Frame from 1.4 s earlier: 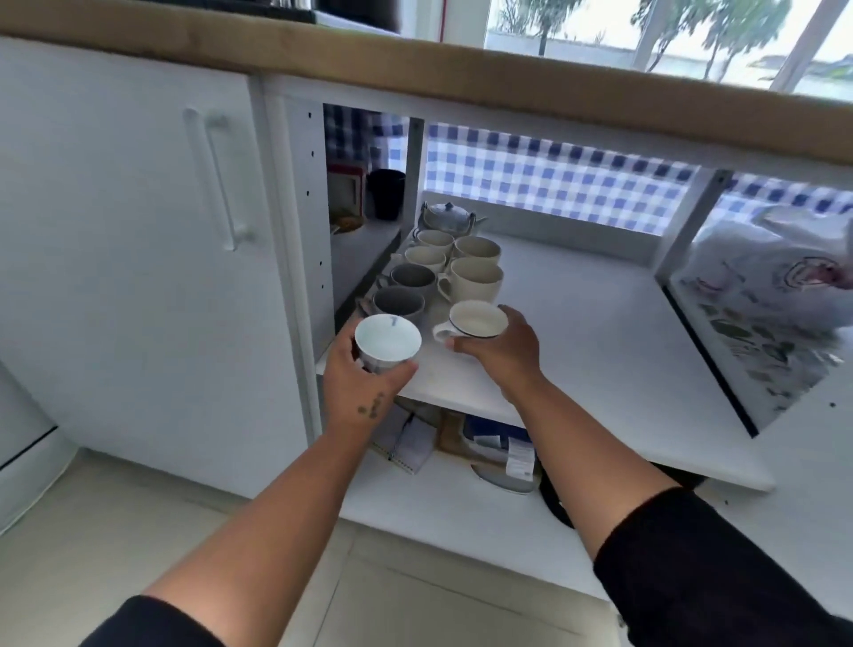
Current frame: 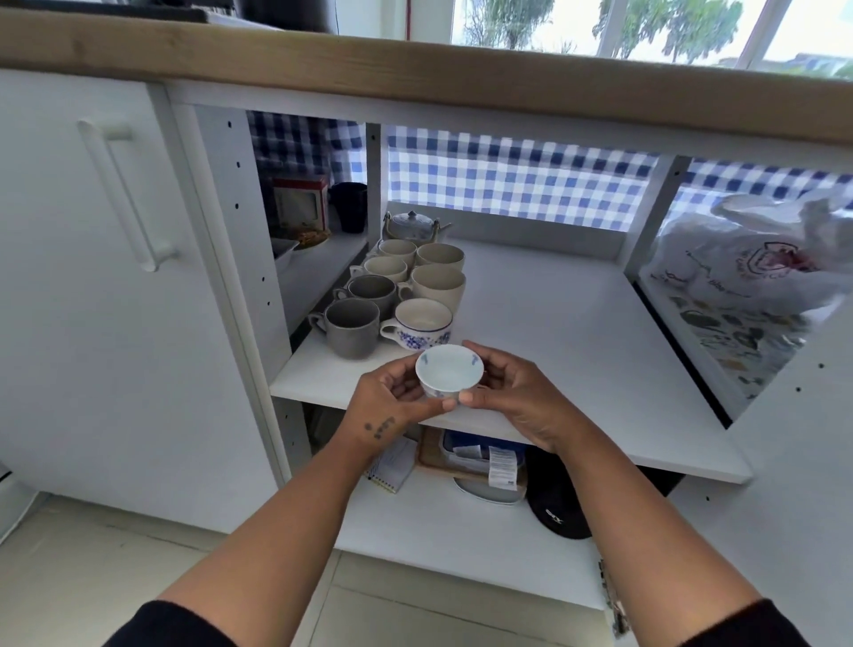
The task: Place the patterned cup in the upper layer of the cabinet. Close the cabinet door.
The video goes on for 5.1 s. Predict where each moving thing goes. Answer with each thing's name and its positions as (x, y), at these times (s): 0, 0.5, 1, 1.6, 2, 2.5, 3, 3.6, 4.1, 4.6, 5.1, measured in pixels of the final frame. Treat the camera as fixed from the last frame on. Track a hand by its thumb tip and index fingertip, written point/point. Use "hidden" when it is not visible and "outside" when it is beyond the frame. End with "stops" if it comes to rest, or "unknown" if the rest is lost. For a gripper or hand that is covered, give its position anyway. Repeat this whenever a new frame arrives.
small white handleless teacup: (449, 374) (488, 342) (485, 339) (488, 325) stops
white cabinet door: (793, 494) (793, 494) (793, 494) (793, 494) (793, 494) (793, 494) (793, 494) outside hidden outside (659, 470)
left hand: (450, 406)/(435, 357) (452, 421)/(440, 377) (444, 414)/(440, 379) (440, 419)/(427, 421) (552, 118)/(552, 116) (686, 40)/outside (714, 100)/(634, 62) unknown
right hand: (459, 403)/(457, 355) (462, 358)/(500, 319) (457, 349)/(517, 313) (489, 420)/(494, 418) (688, 276)/(690, 295) outside outside unknown

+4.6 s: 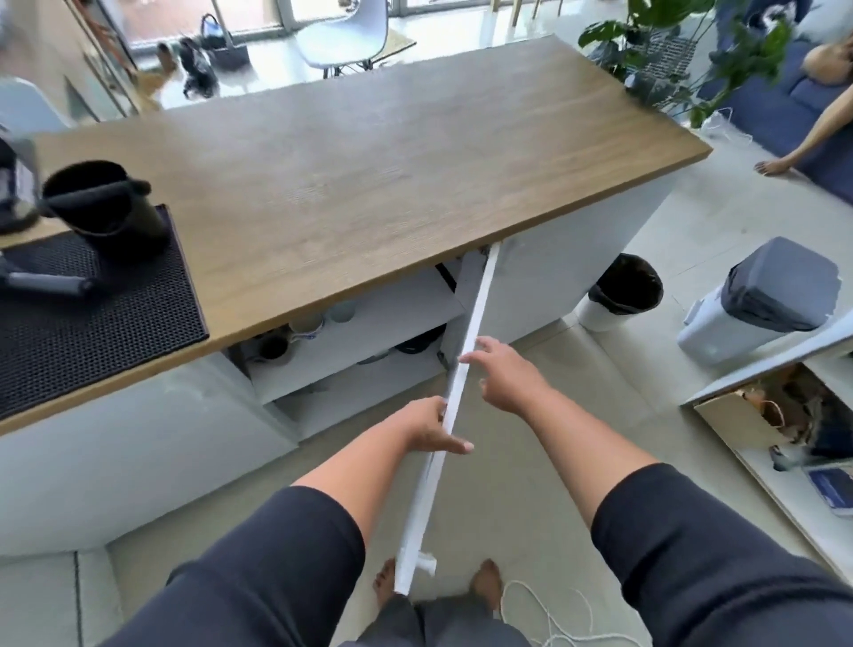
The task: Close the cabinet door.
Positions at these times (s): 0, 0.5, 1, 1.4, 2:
white cabinet door: (446, 414) (421, 369) (366, 362) (367, 337) (367, 337)
left hand: (473, 450)/(449, 420) (360, 419)/(361, 412) (260, 402)/(243, 344) (266, 341)/(264, 293) (330, 321)/(279, 274)
right hand: (493, 378)/(461, 358) (409, 375)/(406, 364) (388, 334)/(365, 306) (379, 284)/(346, 264) (375, 293)/(345, 259)

